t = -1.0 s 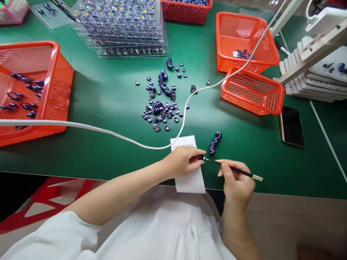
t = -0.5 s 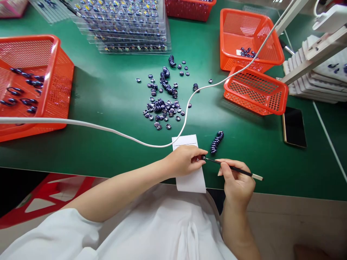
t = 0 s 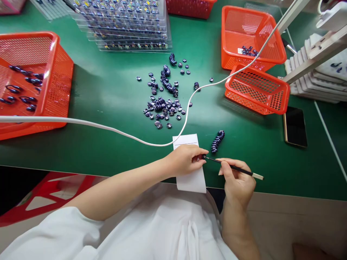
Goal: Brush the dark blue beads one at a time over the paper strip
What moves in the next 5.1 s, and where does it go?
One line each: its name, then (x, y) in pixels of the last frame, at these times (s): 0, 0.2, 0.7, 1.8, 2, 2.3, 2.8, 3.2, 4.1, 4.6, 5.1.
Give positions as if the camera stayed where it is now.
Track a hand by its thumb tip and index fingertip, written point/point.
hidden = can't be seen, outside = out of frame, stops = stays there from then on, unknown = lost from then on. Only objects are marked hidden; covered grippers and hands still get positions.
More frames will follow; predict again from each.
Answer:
black tweezers with pale end: (234, 168) (234, 168) (233, 172) (232, 172) (237, 172) (252, 177) (254, 177) (251, 175) (223, 170) (226, 171) (242, 168)
left hand: (203, 161)/(209, 155) (204, 161)/(209, 155) (203, 161)/(208, 156) (203, 161)/(208, 156) (199, 155)/(204, 149) (169, 129)/(170, 113) (214, 151)/(213, 150) (210, 148)/(214, 144) (186, 171)/(193, 170) (185, 170)/(193, 168) (202, 152)/(205, 151)
right hand: (224, 162)/(223, 162) (223, 162)/(223, 162) (221, 166)/(221, 165) (220, 165)/(220, 163) (227, 165)/(226, 164) (244, 168)/(246, 170) (248, 169)/(250, 170) (244, 166)/(245, 167) (210, 167)/(211, 168) (214, 167)/(213, 168) (236, 162)/(236, 164)

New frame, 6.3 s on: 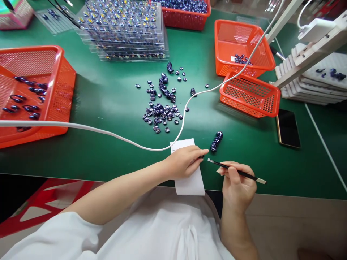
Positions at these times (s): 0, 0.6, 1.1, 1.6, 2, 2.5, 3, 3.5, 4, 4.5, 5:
black tweezers with pale end: (237, 171) (225, 171) (226, 170) (238, 171) (233, 172) (232, 173) (232, 173) (234, 175) (229, 173) (230, 173) (243, 175)
left hand: (201, 159)/(211, 154) (200, 164)/(207, 158) (202, 163)/(208, 158) (202, 160)/(208, 155) (203, 161)/(208, 155) (203, 161)/(208, 156) (203, 162)/(207, 156) (202, 161)/(207, 156) (201, 161)/(207, 157) (202, 162)/(208, 157) (167, 129)/(169, 113)
right hand: (230, 166)/(232, 168) (219, 168)/(221, 168) (220, 168)/(221, 167) (229, 164)/(230, 165) (223, 166)/(224, 165) (222, 166)/(223, 165) (221, 167)/(222, 166) (221, 169)/(224, 166) (218, 167)/(218, 165) (219, 167)/(219, 164) (233, 165)/(233, 163)

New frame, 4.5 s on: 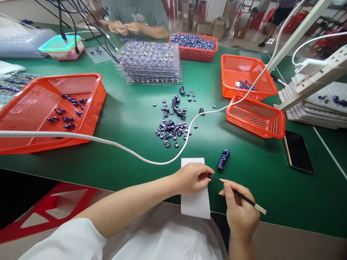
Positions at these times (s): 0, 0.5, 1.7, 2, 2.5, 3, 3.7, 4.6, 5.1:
black tweezers with pale end: (238, 194) (251, 198) (256, 199) (254, 197) (235, 194) (230, 196) (229, 197) (231, 196) (245, 194)
dark blue bead: hidden hidden hidden hidden hidden (189, 183) (189, 184) (189, 184) (199, 173)
left hand: (209, 180)/(214, 175) (176, 144)/(179, 130) (216, 171)/(219, 169) (212, 172)/(216, 173) (190, 183)/(198, 183) (193, 190)/(196, 192) (193, 192)/(198, 193) (193, 190)/(199, 192) (200, 176)/(206, 176)
right hand: (227, 186)/(227, 183) (241, 186)/(241, 184) (247, 188)/(248, 189) (248, 189)/(249, 189) (226, 188)/(225, 187) (217, 191)/(217, 192) (216, 193)/(215, 192) (218, 191)/(217, 193) (236, 187)/(236, 189)

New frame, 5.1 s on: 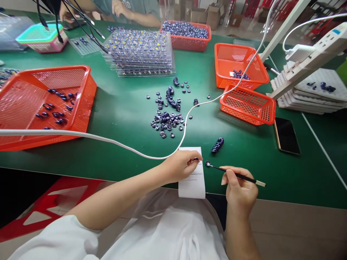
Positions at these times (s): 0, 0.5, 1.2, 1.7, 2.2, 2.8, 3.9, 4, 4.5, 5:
black tweezers with pale end: (237, 175) (236, 173) (232, 174) (231, 174) (230, 176) (230, 177) (231, 176) (232, 175) (243, 177) (242, 176)
dark blue bead: (194, 160) (202, 160) (202, 163) (203, 163) (203, 163) (204, 163) (203, 163) (203, 159) hidden hidden
left hand: (196, 162)/(201, 163) (205, 164)/(208, 160) (202, 167)/(209, 162) (202, 167)/(210, 162) (202, 166)/(209, 163) (202, 166)/(210, 162) (202, 167)/(210, 163) (200, 160)/(207, 156) (204, 162)/(208, 156) (202, 156)/(208, 156)
right hand: (228, 170)/(229, 171) (228, 167)/(229, 169) (221, 169)/(221, 169) (219, 169)/(219, 168) (217, 171)/(218, 169) (216, 172)/(216, 170) (219, 171)/(219, 168) (221, 171)/(221, 168) (236, 170)/(238, 171) (234, 168)/(235, 170)

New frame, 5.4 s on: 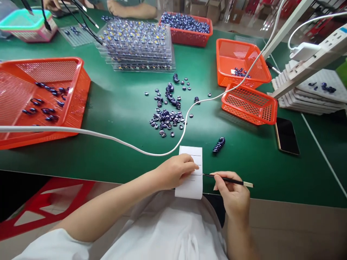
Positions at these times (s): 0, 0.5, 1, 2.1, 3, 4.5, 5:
black tweezers with pale end: (228, 180) (226, 181) (226, 177) (227, 176) (236, 176) (228, 175) (235, 173)
dark blue bead: hidden hidden hidden (190, 167) (190, 164) (206, 161) (205, 161)
left hand: (189, 169)/(198, 171) (191, 164)/(199, 166) (185, 169)/(198, 170) (185, 172)/(198, 172) (192, 167)/(196, 162) (206, 164)/(209, 160) (204, 165)/(208, 160)
right hand: (217, 175)/(216, 174) (213, 177)/(213, 176) (215, 173)/(215, 174) (216, 172)/(215, 173) (227, 170)/(228, 172) (222, 173)/(223, 172) (226, 169)/(227, 169)

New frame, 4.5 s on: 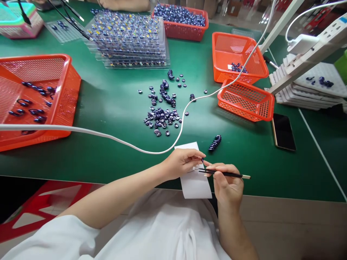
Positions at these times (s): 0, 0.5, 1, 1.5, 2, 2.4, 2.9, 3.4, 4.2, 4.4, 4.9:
black tweezers with pale end: (224, 173) (231, 171) (230, 173) (229, 174) (228, 174) (228, 177) (226, 176) (227, 176) (232, 175) (235, 176) (242, 179)
left hand: (201, 162)/(205, 159) (200, 164)/(205, 159) (200, 164)/(205, 159) (200, 164)/(205, 159) (200, 164)/(205, 160) (200, 164)/(205, 159) (200, 164)/(204, 160) (199, 164)/(204, 160) (177, 141)/(182, 135) (167, 137)/(170, 123) (209, 150)/(211, 151)
right hand: (217, 172)/(218, 171) (222, 167)/(223, 168) (220, 168)/(221, 168) (218, 169)/(219, 167) (217, 169)/(218, 167) (217, 172)/(219, 168) (216, 170)/(216, 169) (216, 169)/(216, 168) (223, 169)/(223, 169) (227, 169)/(227, 170) (235, 171)/(237, 173)

